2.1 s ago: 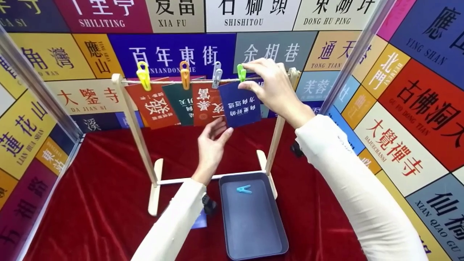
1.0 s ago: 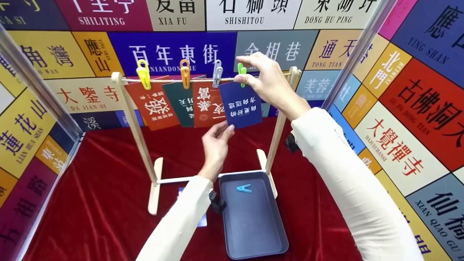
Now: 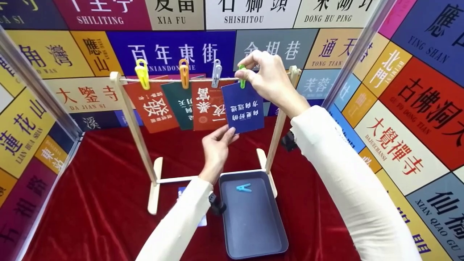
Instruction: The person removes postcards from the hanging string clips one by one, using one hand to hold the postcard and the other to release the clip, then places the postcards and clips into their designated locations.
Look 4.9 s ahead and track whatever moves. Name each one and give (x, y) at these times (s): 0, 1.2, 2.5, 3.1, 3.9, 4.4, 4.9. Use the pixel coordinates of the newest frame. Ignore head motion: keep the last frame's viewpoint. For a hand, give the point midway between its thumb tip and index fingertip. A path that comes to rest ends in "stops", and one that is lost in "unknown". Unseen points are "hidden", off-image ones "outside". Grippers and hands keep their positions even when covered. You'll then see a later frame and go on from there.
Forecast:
dark blue postcard with white text: (243, 107) (242, 112) (236, 118) (232, 126) (224, 137) (220, 141) (219, 148)
green clothespin: (242, 77) (249, 64) (250, 72) (252, 85) (253, 99) (253, 110) (251, 122)
left hand: (238, 123) (236, 130) (228, 136) (225, 144) (217, 154) (212, 159) (212, 165)
right hand: (242, 68) (251, 56) (255, 67) (261, 82) (261, 96) (261, 107) (259, 120)

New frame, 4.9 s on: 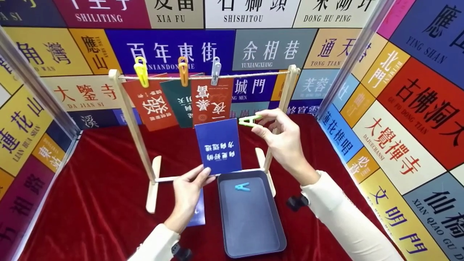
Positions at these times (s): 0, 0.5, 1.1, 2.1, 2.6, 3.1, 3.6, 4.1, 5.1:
dark blue postcard with white text: (218, 146) (211, 151) (208, 163) (203, 176) (200, 185) (195, 193) (192, 200) (191, 205) (190, 206)
green clothespin: (250, 121) (247, 131) (247, 145) (244, 168) (243, 176) (243, 183) (242, 187) (243, 192) (243, 196)
left hand: (211, 164) (204, 168) (203, 180) (198, 193) (195, 201) (190, 207) (186, 210) (185, 214) (184, 215)
right hand: (258, 118) (255, 128) (255, 143) (251, 164) (250, 172) (249, 180) (248, 183) (248, 187) (250, 190)

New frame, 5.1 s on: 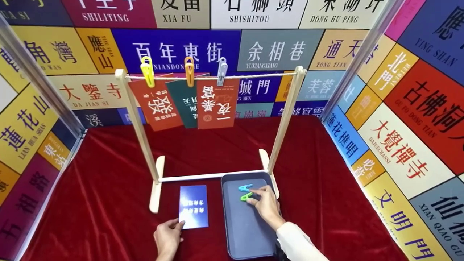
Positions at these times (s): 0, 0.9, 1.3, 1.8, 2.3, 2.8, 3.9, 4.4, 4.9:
left hand: (187, 216) (187, 216) (187, 216) (187, 215) (189, 209) (192, 205) (197, 196) (198, 192) (196, 187)
right hand: (253, 192) (255, 193) (255, 192) (256, 191) (256, 188) (259, 189) (258, 191) (262, 189) (265, 184)

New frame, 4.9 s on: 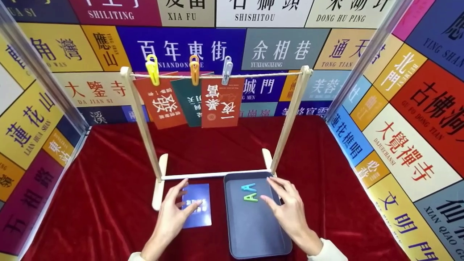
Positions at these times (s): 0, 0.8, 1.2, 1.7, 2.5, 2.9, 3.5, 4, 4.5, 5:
left hand: (200, 186) (203, 176) (207, 169) (208, 161) (212, 145) (213, 138) (212, 128) (211, 123) (211, 120) (212, 116)
right hand: (269, 184) (268, 173) (264, 166) (259, 158) (256, 137) (255, 128) (250, 111) (246, 100) (243, 84) (235, 68)

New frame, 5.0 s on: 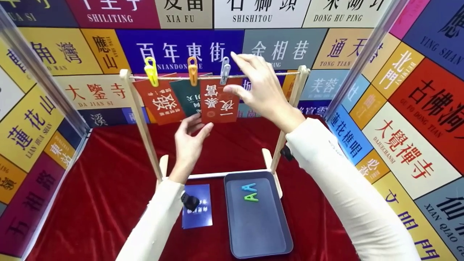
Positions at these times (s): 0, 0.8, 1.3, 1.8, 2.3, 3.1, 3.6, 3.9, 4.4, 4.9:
red postcard reading 一夜暴富: (220, 101) (219, 102) (219, 102) (219, 103) (221, 107) (223, 112) (221, 114) (219, 116) (218, 122) (213, 127)
gray clothespin: (225, 70) (224, 71) (225, 71) (224, 72) (228, 69) (235, 68) (239, 73) (241, 81) (245, 88) (244, 101)
left hand: (211, 116) (211, 115) (212, 116) (212, 118) (213, 122) (215, 129) (213, 132) (212, 134) (211, 140) (205, 146)
right hand: (232, 68) (224, 62) (226, 65) (227, 65) (229, 60) (238, 61) (243, 70) (248, 78) (254, 82) (254, 98)

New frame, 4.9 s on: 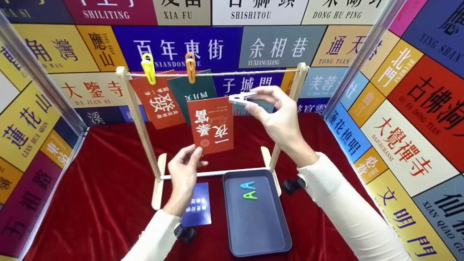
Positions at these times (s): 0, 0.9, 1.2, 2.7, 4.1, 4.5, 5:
red postcard reading 一夜暴富: (212, 125) (208, 138) (204, 140) (200, 164) (198, 189) (198, 196) (198, 202)
gray clothespin: (243, 99) (242, 123) (241, 130) (242, 162) (246, 183) (247, 190) (248, 197)
left hand: (204, 144) (202, 157) (200, 160) (195, 182) (194, 205) (194, 210) (193, 215)
right hand: (253, 96) (253, 121) (251, 128) (252, 159) (254, 180) (255, 187) (256, 193)

